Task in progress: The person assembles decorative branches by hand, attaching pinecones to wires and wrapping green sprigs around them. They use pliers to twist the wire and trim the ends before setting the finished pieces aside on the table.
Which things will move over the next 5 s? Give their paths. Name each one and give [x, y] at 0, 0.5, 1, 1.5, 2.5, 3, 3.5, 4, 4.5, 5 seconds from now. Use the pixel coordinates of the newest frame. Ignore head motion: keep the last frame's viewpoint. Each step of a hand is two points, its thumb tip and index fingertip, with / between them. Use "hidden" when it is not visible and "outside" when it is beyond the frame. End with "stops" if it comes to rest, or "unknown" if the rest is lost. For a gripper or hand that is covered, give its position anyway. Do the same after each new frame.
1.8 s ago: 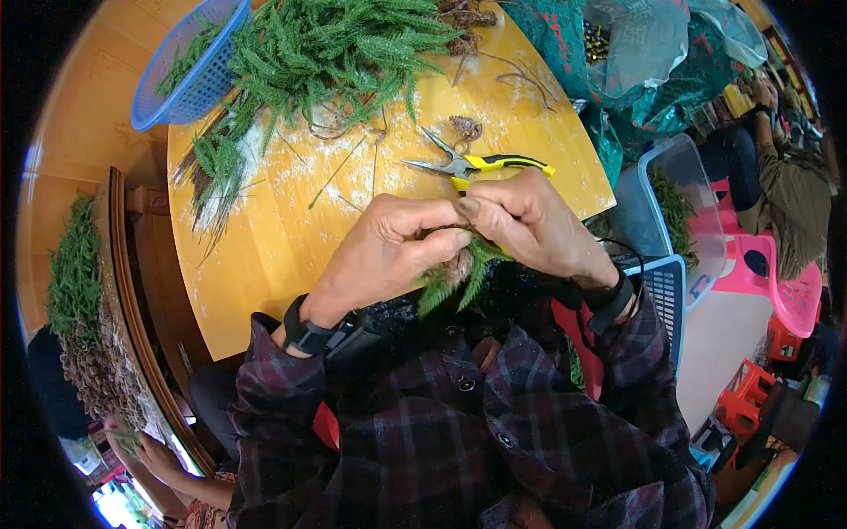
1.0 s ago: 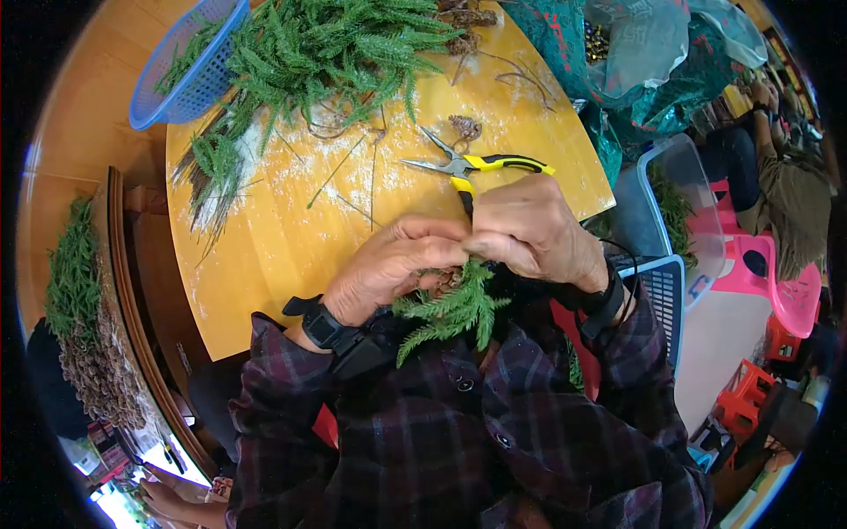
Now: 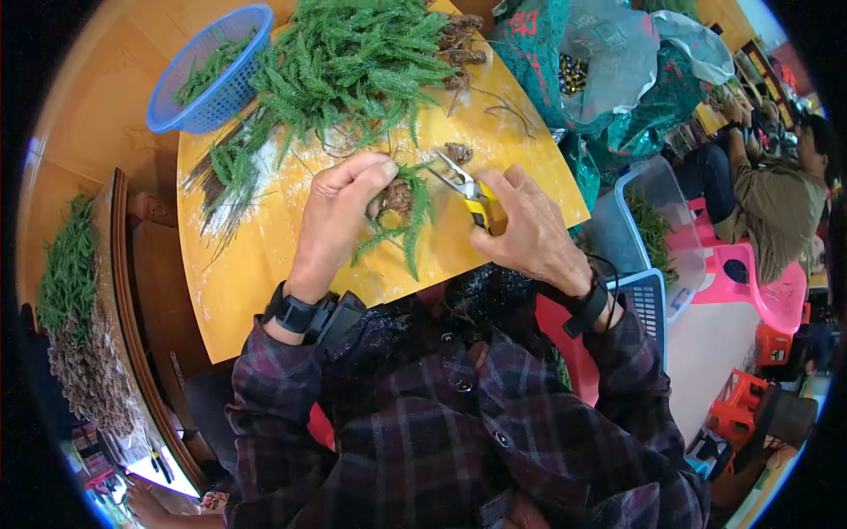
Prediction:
yellow-handled pliers: [474, 193] [469, 184] [457, 179] [457, 183] [493, 205] [492, 219] [484, 226] [476, 204] [473, 218] [472, 206]
green sprig with pinecone: [401, 206] [406, 207] [414, 209] [417, 213] [419, 216] [428, 230] [424, 237] [419, 219] [414, 231] [413, 230]
left hand: [386, 172]/[397, 173] [389, 172]/[399, 171] [393, 173]/[405, 175] [402, 179]/[413, 185] [405, 190]/[414, 182] [415, 204]/[427, 197] [428, 209]/[436, 210] [396, 163]/[414, 197] [389, 169]/[413, 201] [417, 192]/[419, 208]
right hand: [482, 226]/[483, 176] [476, 207]/[489, 179] [468, 203]/[479, 175] [471, 207]/[478, 179] [490, 233]/[500, 224] [493, 248]/[501, 240] [487, 253]/[497, 245] [475, 233]/[485, 232] [474, 247]/[484, 243] [468, 234]/[481, 227]

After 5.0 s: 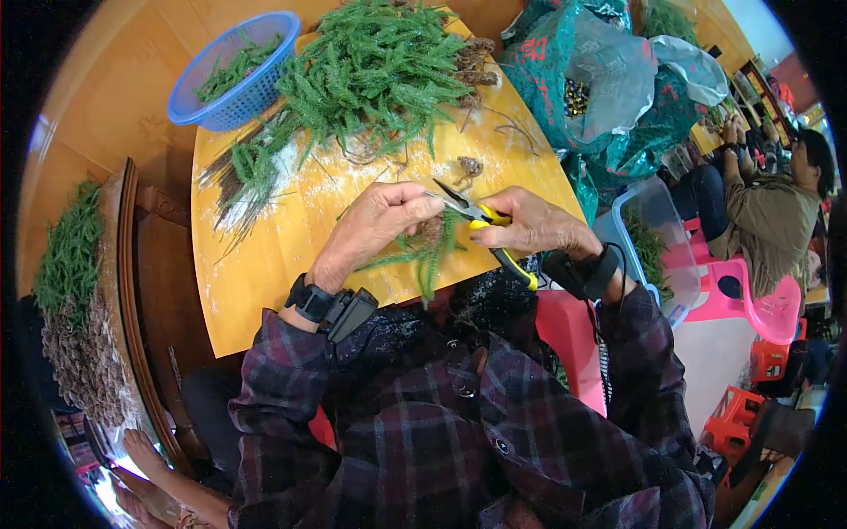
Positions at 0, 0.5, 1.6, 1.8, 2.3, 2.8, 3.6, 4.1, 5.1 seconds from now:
yellow-handled pliers: [483, 217] [468, 198] [468, 191] stops
green sprig with pinecone: [427, 237] [334, 160] hidden hidden hidden hidden hidden hidden hidden
green sprig: [253, 165] [253, 165] [259, 171] [258, 167] [266, 150] [366, 166] [424, 219] [424, 209] [430, 208]
left hand: [434, 201]/[434, 217] [323, 118]/[332, 136] [238, 166]/[237, 174] [236, 164]/[235, 176] [245, 157]/[235, 170] [335, 167]/[323, 158] [401, 220]/[415, 176] [412, 178]/[414, 164] [422, 198]/[404, 206]
right hand: [478, 242]/[490, 237] [462, 207]/[478, 186] [461, 254]/[463, 241] [460, 254]/[466, 247] [459, 247]/[470, 245] [461, 224]/[467, 219] [429, 230]/[432, 217] [439, 213]/[437, 202] [434, 210]/[429, 202]

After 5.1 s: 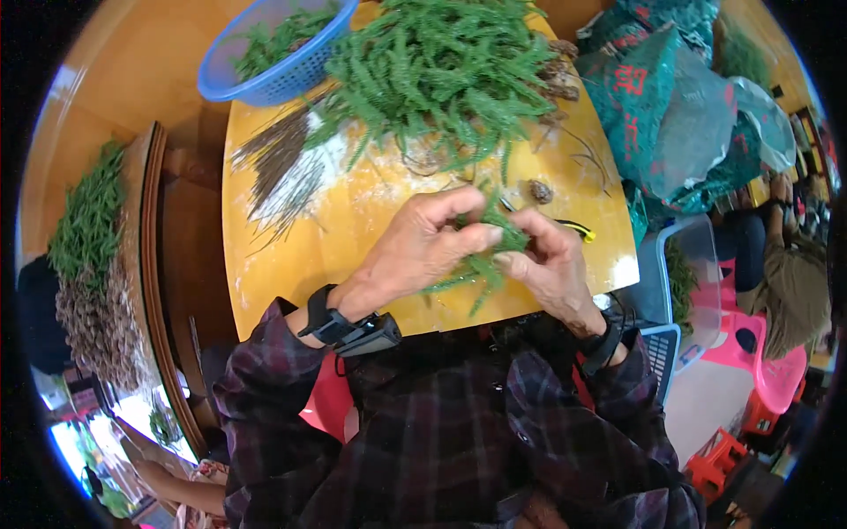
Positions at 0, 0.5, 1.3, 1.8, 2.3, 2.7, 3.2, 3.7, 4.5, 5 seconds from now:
green sprig: [492, 241] [476, 253] [387, 164] stops
small brown pinecone: [540, 192] [540, 192] [540, 192] [540, 192] [542, 190] [505, 170] [472, 204] [472, 212] [479, 215] [480, 221]
thin brown wire: hidden hidden hidden hidden hidden [592, 173] [497, 204] [478, 206] [483, 206] [491, 212]
left hand: [487, 233]/[467, 236] [461, 248]/[445, 248] [296, 168]/[301, 160] [398, 224]/[401, 210] [540, 196]/[546, 182] [511, 185]/[516, 158] [471, 219]/[476, 182] [467, 229]/[478, 190] [474, 226]/[483, 197] [474, 232]/[484, 205]
right hand: [499, 250]/[493, 236] [509, 242]/[493, 244] [511, 231]/[489, 235] [484, 251]/[473, 237] [618, 170]/[595, 155] [591, 185]/[562, 170] [507, 232]/[484, 228] [501, 232]/[488, 242] [498, 234]/[490, 244] [505, 239]/[488, 263]

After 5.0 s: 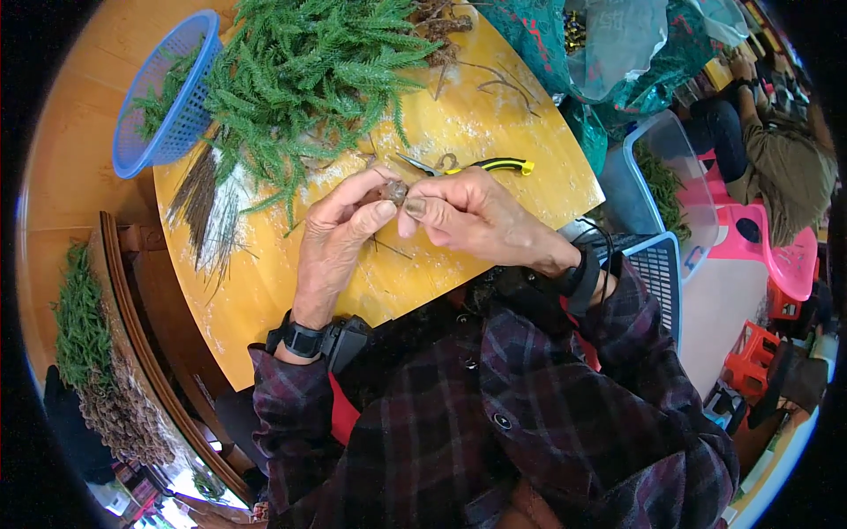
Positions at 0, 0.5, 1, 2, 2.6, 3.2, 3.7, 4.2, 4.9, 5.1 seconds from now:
small brown pinecone: [393, 193] [389, 186] [390, 186] [396, 189] [399, 185] [422, 220] [425, 215] [410, 214] [413, 232] [419, 235]
thin brown wire: [389, 183] [387, 175] [401, 196] [383, 175] [411, 195] hidden hidden [415, 199] [427, 229] hidden
left hand: [386, 208]/[391, 175] [372, 199]/[384, 167] [377, 204]/[385, 171] [386, 201]/[389, 168] [397, 192]/[392, 166] [406, 220]/[421, 204] [411, 211]/[436, 198] [396, 208]/[422, 198] [400, 217]/[424, 226] [404, 216]/[429, 226]
right hand: [411, 206]/[408, 237] [415, 203]/[405, 231] [408, 209]/[404, 230] [417, 209]/[417, 230] [417, 196]/[406, 238] [407, 240]/[398, 186] [427, 188]/[432, 190] [428, 197]/[429, 194] [437, 233]/[437, 220] [437, 235]/[443, 220]

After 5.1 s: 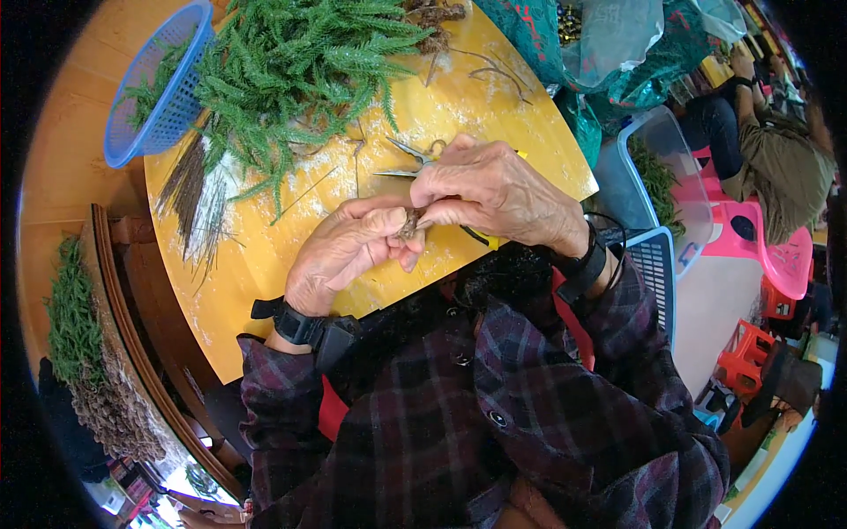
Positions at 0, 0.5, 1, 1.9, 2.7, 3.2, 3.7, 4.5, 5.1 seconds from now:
green sprig: [271, 161] [271, 161] [271, 161] [271, 161] [271, 161] [312, 134] [384, 164] [410, 200] [414, 168]
small brown pinecone: [408, 224] [414, 194] [410, 231] [427, 206] [421, 218] [427, 197] [440, 199] [449, 185] hidden
thin brown wire: hidden hidden hidden hidden hidden [426, 173] [445, 148] [455, 127] hidden
left hand: [391, 203]/[418, 214] [408, 197]/[425, 191] [400, 211]/[430, 219] [411, 195]/[410, 186] [219, 159]/[221, 150] [279, 160]/[269, 151] [346, 174]/[346, 159] [372, 183]/[377, 165] [390, 162]/[390, 139]
right hand: [425, 221]/[432, 206] [418, 197]/[428, 187] [418, 218]/[435, 212] [417, 186]/[423, 193] [414, 206]/[426, 207] [430, 180]/[434, 184] [434, 166]/[434, 179] [445, 148]/[443, 164] [437, 170]/[446, 165]

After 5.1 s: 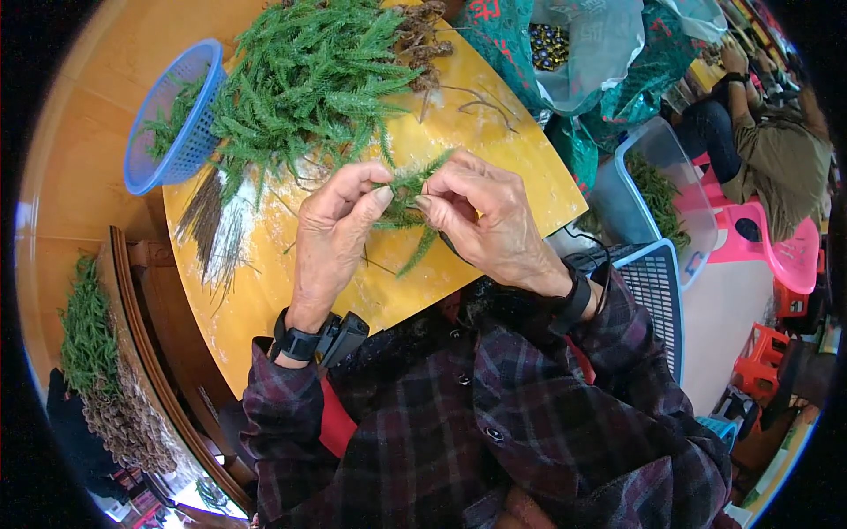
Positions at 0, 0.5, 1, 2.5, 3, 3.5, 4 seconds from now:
green sprig: [410, 201] [412, 212] [421, 240] [429, 252] [433, 252] [416, 260] [417, 257]
left hand: [387, 196]/[387, 176] [391, 198]/[385, 162] [403, 215]/[397, 168] [418, 248]/[417, 236] [417, 235]/[421, 225] [407, 245]/[409, 232] [414, 241]/[417, 231]
right hand: [429, 202]/[437, 198] [430, 208]/[438, 206] [427, 205]/[437, 203] [424, 227]/[442, 217] [423, 215]/[436, 223] [424, 215]/[443, 227] [424, 210]/[434, 220]

